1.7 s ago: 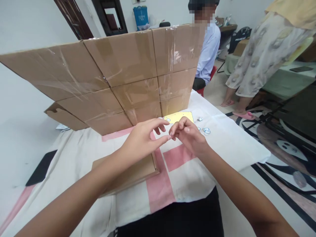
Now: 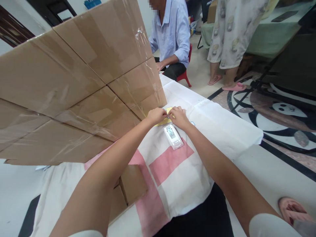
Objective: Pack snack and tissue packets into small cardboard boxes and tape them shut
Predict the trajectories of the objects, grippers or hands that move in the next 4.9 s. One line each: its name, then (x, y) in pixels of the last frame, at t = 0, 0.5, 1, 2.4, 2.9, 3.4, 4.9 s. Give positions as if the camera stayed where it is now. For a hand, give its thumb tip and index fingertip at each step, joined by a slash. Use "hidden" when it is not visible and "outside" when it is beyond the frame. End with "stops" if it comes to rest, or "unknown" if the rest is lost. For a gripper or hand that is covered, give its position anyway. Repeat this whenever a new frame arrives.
small closed cardboard box: (125, 190) (125, 190) (125, 190) (121, 185) (118, 193) (107, 203) (108, 206)
blue-edged white label sticker: hidden (167, 114) (168, 114) (136, 177) (131, 179) (132, 179) (132, 176)
left hand: (168, 117)/(166, 115) (167, 117)/(164, 116) (164, 119)/(161, 117) (90, 194)/(94, 189) (90, 194)/(94, 189) stops
right hand: (169, 115)/(168, 116) (169, 115)/(169, 118) (169, 114)/(171, 118) (135, 175)/(143, 180) (128, 179)/(141, 184) (132, 174)/(141, 183) (131, 172)/(142, 179)

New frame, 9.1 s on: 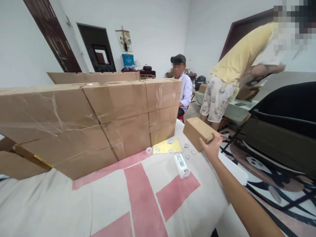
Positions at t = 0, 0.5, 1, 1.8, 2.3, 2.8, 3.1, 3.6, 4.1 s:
small cardboard box with notched flaps: (19, 163) (19, 163) (19, 163) (19, 163) outside outside outside (119, 219) outside
white and yellow snack packet: outside outside outside outside outside outside (31, 223) hidden (117, 208)
right hand: (199, 138)/(212, 132) (185, 140)/(185, 135) (101, 213)/(100, 217) (26, 176)/(44, 160) outside outside outside outside/(94, 234) outside

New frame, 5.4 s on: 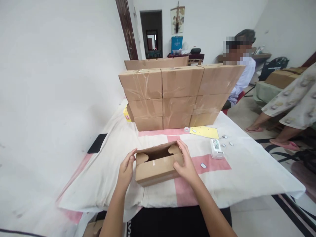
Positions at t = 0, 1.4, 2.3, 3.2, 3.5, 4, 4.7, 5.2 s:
small cardboard box with notched flaps: (158, 164) (155, 148) (154, 151) (157, 153) (157, 152) stops
white tape dispenser: (216, 149) (217, 148) (214, 147) (210, 147) stops
left hand: (132, 155)/(136, 149) (161, 158)/(159, 141) (162, 160)/(160, 144) (163, 160)/(161, 147) (164, 160)/(160, 146) stops
right hand: (177, 161)/(178, 141) (221, 146)/(221, 151) (221, 144)/(223, 152) (220, 152)/(226, 156) (221, 151)/(223, 155) (221, 152)/(223, 155) (217, 149)/(222, 156) (222, 146)/(223, 155)

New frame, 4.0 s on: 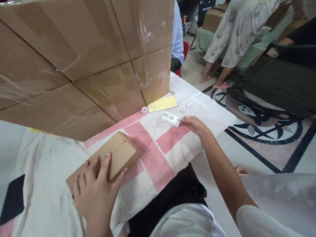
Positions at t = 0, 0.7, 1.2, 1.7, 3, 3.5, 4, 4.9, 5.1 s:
small cardboard box with notched flaps: (105, 165) (105, 164) (105, 163) (103, 164) hidden hidden (103, 167) (102, 171) (102, 173)
right hand: (181, 121)/(183, 123) (177, 119)/(183, 123) (181, 113)/(184, 121) (186, 120)/(195, 126) (179, 122)/(183, 122) (180, 123)/(185, 124) (188, 126)/(194, 129) (184, 114)/(184, 116) (182, 114)/(183, 119)

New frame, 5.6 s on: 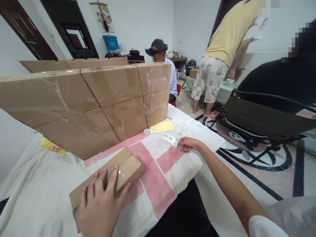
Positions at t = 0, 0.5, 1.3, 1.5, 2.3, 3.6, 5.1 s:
small cardboard box with notched flaps: (109, 182) (109, 183) (108, 180) (112, 179) (109, 185) (106, 189) (107, 187)
left hand: (124, 182)/(115, 167) (126, 183)/(114, 168) (125, 182)/(115, 167) (123, 182)/(117, 167) (113, 214)/(116, 212) (90, 196)/(91, 191) (94, 193)/(92, 180)
right hand: (180, 148)/(180, 145) (176, 141)/(180, 146) (177, 142)/(179, 145) (182, 136)/(182, 139) (121, 219)/(122, 230) (113, 184)/(112, 165) (113, 184)/(113, 165)

